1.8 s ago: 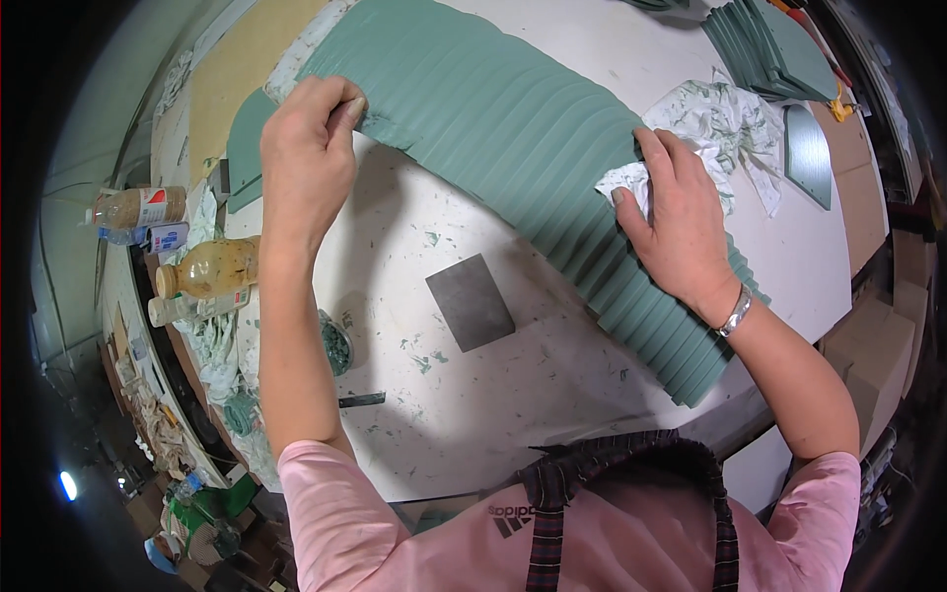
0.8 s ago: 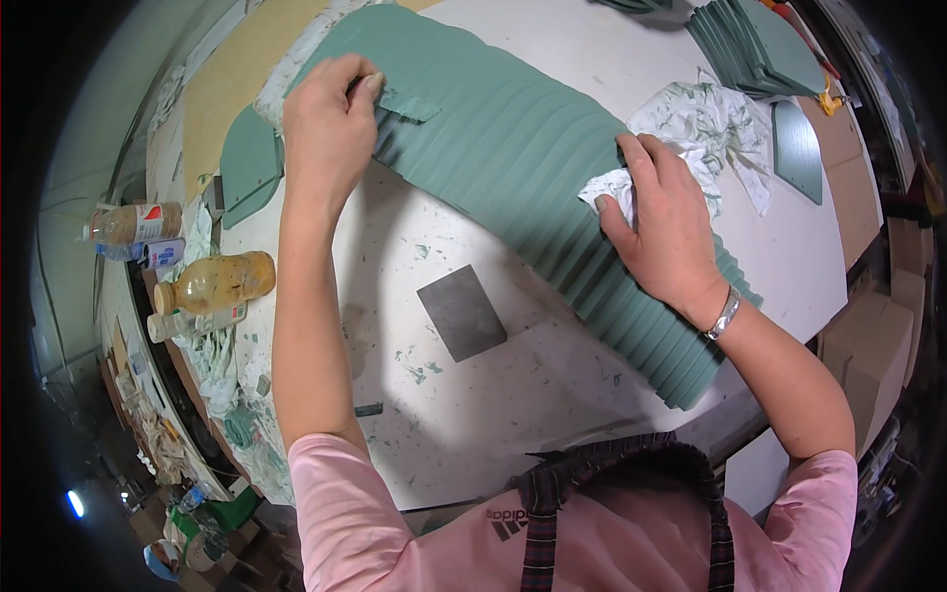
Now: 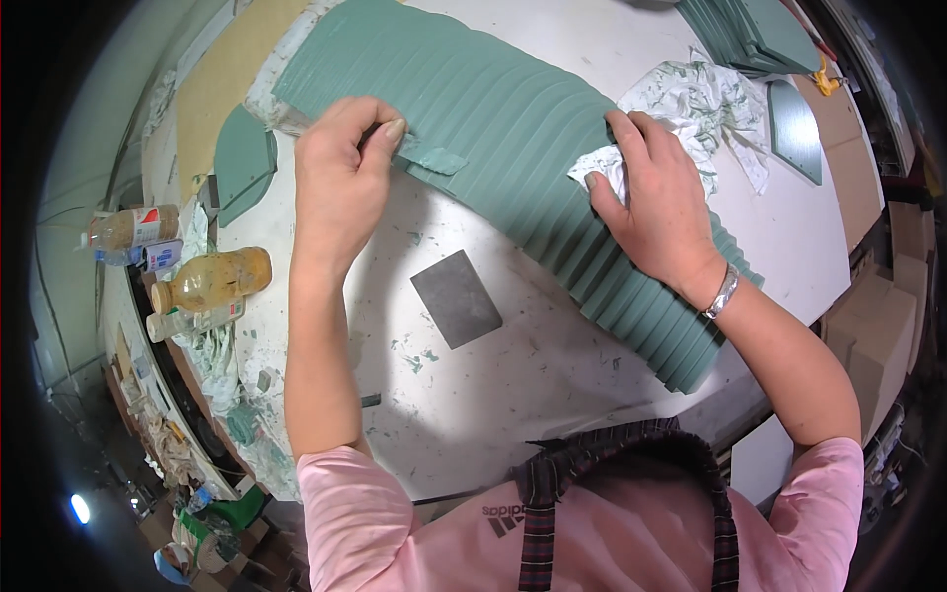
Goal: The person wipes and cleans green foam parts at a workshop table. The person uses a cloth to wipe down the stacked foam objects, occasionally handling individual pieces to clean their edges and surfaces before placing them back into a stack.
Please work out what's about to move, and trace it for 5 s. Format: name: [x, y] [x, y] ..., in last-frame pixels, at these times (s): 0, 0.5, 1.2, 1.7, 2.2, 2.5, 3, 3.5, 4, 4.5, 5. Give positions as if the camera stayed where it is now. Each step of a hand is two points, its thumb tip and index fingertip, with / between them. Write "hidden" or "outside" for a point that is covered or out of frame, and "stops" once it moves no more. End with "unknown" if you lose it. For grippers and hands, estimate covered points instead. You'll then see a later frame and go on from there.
narrow scraper blade coated in green putty: [423, 152] [422, 150] [420, 167] [429, 167] [431, 189] [429, 199] [408, 182] [435, 211] [467, 204] [468, 196] [438, 211]
left hand: [391, 126]/[391, 129] [395, 120]/[390, 128] [392, 146]/[391, 152] [403, 141]/[398, 150] [401, 165]/[400, 170] [400, 177]/[399, 182] [374, 176]/[384, 168] [397, 230]/[405, 217] [434, 213]/[440, 217] [434, 206]/[440, 212] [404, 224]/[410, 228]

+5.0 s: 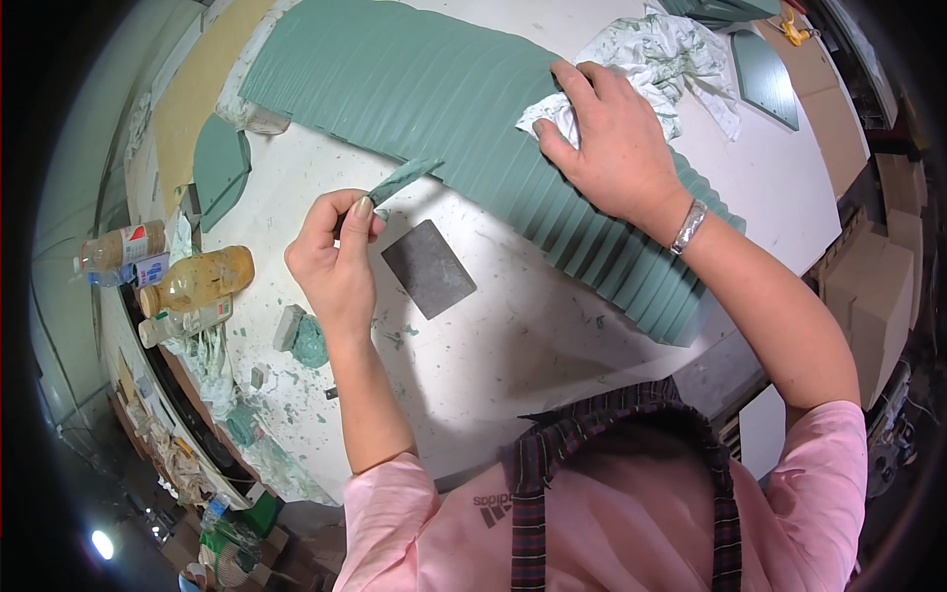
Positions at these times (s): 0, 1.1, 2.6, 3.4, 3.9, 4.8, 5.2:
narrow scraper blade coated in green putty: [395, 182] [439, 214] [318, 156] [282, 87] [282, 90] [316, 60] [320, 58]
left hand: [363, 197]/[370, 202] [411, 227]/[413, 228] [301, 177]/[300, 177] [262, 104]/[263, 101] [264, 108]/[264, 106] [293, 73]/[292, 75] [297, 72]/[297, 73]
right hand: [547, 124]/[563, 71] [547, 123]/[561, 69] [576, 139]/[575, 68] [574, 142]/[576, 68] [573, 142]/[574, 69] stops

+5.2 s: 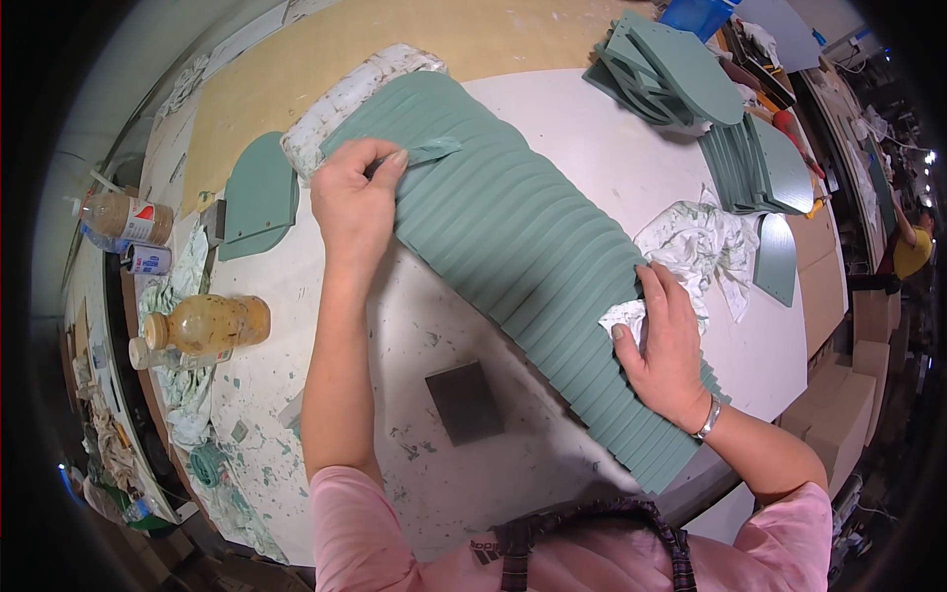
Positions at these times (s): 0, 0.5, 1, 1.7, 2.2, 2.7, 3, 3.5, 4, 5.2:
narrow scraper blade coated in green putty: [423, 152] [357, 178] [334, 146] [299, 208] [307, 431] [310, 281] [327, 190] [330, 183] [335, 182] [331, 145]
left hand: [396, 156]/[393, 156] [336, 199]/[342, 189] [314, 154]/[317, 157] [274, 231]/[278, 232] [293, 443]/[297, 442] [290, 306]/[293, 299] [311, 208]/[315, 208] [312, 198]/[316, 199] [314, 199]/[318, 200] [309, 158]/[315, 164]
right hand: [621, 329]/[649, 268] [621, 328]/[647, 265] [624, 329]/[648, 265] [623, 327]/[645, 265] [634, 302]/[651, 253] [628, 306]/[649, 255] [629, 311]/[649, 257] stops

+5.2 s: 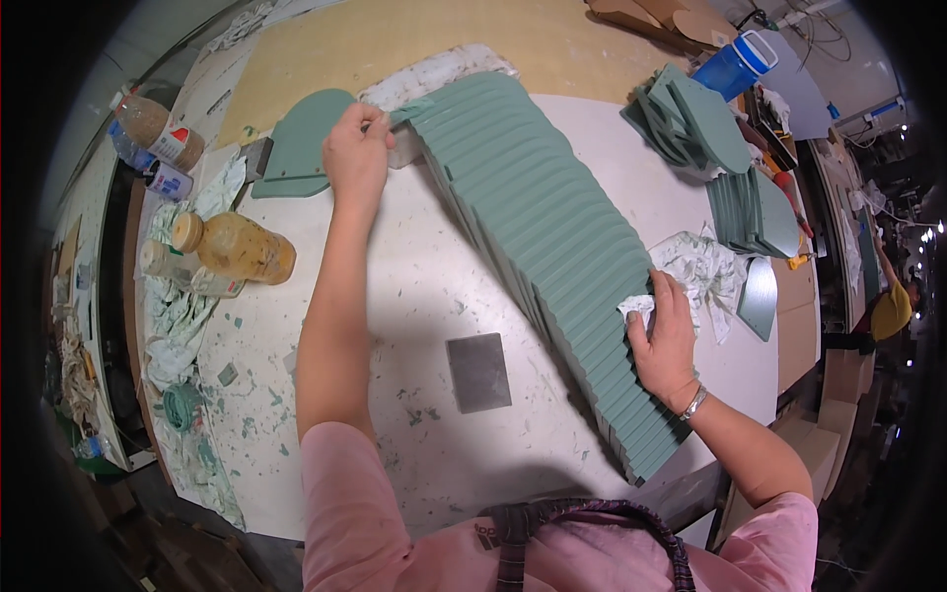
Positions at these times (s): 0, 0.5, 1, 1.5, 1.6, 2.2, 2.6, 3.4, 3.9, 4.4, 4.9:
narrow scraper blade coated in green putty: [404, 112] [413, 100] [438, 78] [445, 80] [441, 77] [444, 81] [439, 85] [435, 80] [456, 78] stops
left hand: [381, 118]/[383, 125] [393, 97]/[393, 105] [420, 71]/[418, 79] [427, 71]/[424, 79] [425, 71]/[423, 78] [427, 72]/[424, 80] [423, 78]/[421, 86] [424, 68]/[420, 66] [442, 63]/[436, 60] stops

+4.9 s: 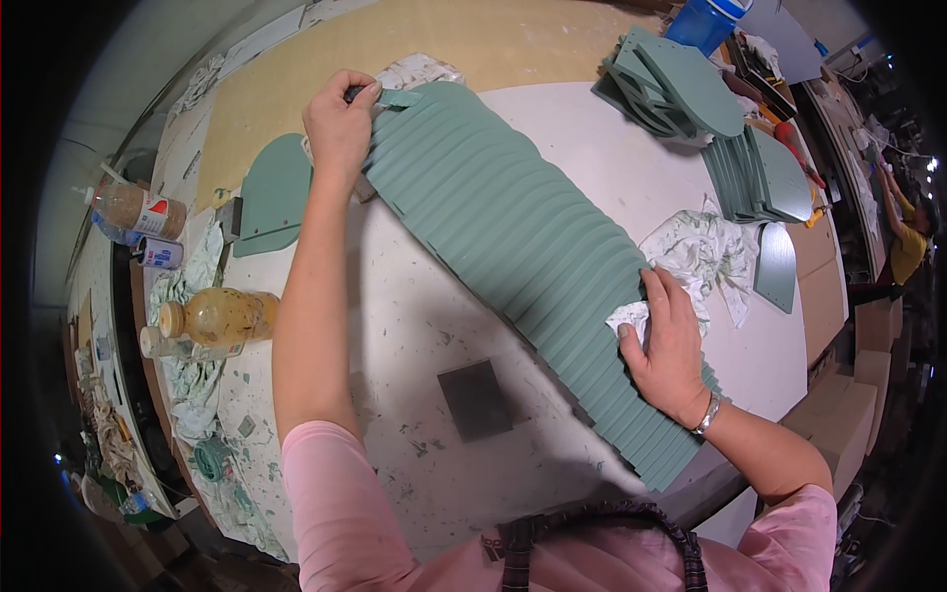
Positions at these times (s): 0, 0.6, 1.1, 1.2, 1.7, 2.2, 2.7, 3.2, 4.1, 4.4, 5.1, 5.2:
narrow scraper blade coated in green putty: [395, 98] [384, 102] [389, 100] [385, 102] [303, 376] [325, 424] [322, 424] [326, 431] [327, 427] [325, 428] [311, 197] [324, 169]
left hand: [376, 85]/[372, 85] [366, 87]/[362, 87] [371, 86]/[366, 86] [360, 93]/[357, 93] [292, 399]/[297, 391] [318, 438]/[318, 437] [315, 431]/[321, 435] [315, 439]/[320, 447] [318, 435]/[326, 441] [316, 437]/[323, 443] [292, 223]/[302, 216] [301, 186]/[312, 176]
right hand: [627, 328]/[651, 270] [627, 327]/[652, 270] [629, 328]/[654, 271] [626, 329]/[650, 271] [642, 308]/[655, 259] [642, 296]/[655, 251] [641, 295]/[656, 251] [640, 294]/[657, 250] [639, 295]/[656, 251] [642, 295]/[658, 252] [632, 322]/[653, 269] [630, 328]/[652, 271]

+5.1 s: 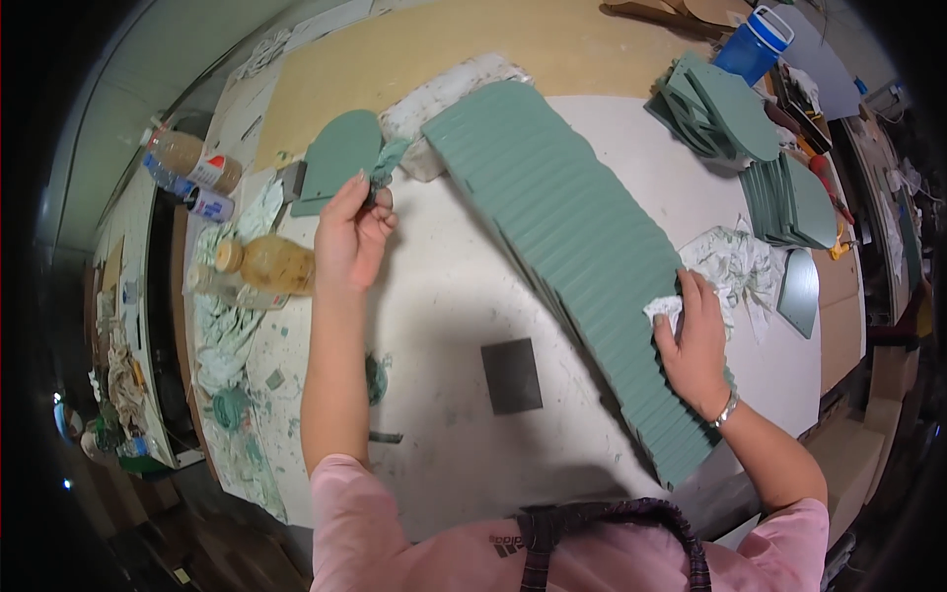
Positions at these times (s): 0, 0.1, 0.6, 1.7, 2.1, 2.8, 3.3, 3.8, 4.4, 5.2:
narrow scraper blade coated in green putty: [386, 163] [400, 140] [441, 103] [467, 89] [475, 81] [433, 105] [417, 122] [414, 121] [407, 138] [412, 149]
left hand: [364, 183]/[375, 178] [376, 152]/[388, 145] [419, 96]/[425, 89] [447, 80]/[451, 74] [457, 75]/[460, 68] [410, 100]/[413, 94] [395, 117]/[400, 111] [392, 119]/[397, 112] [384, 136]/[388, 129] [389, 148]/[393, 139]

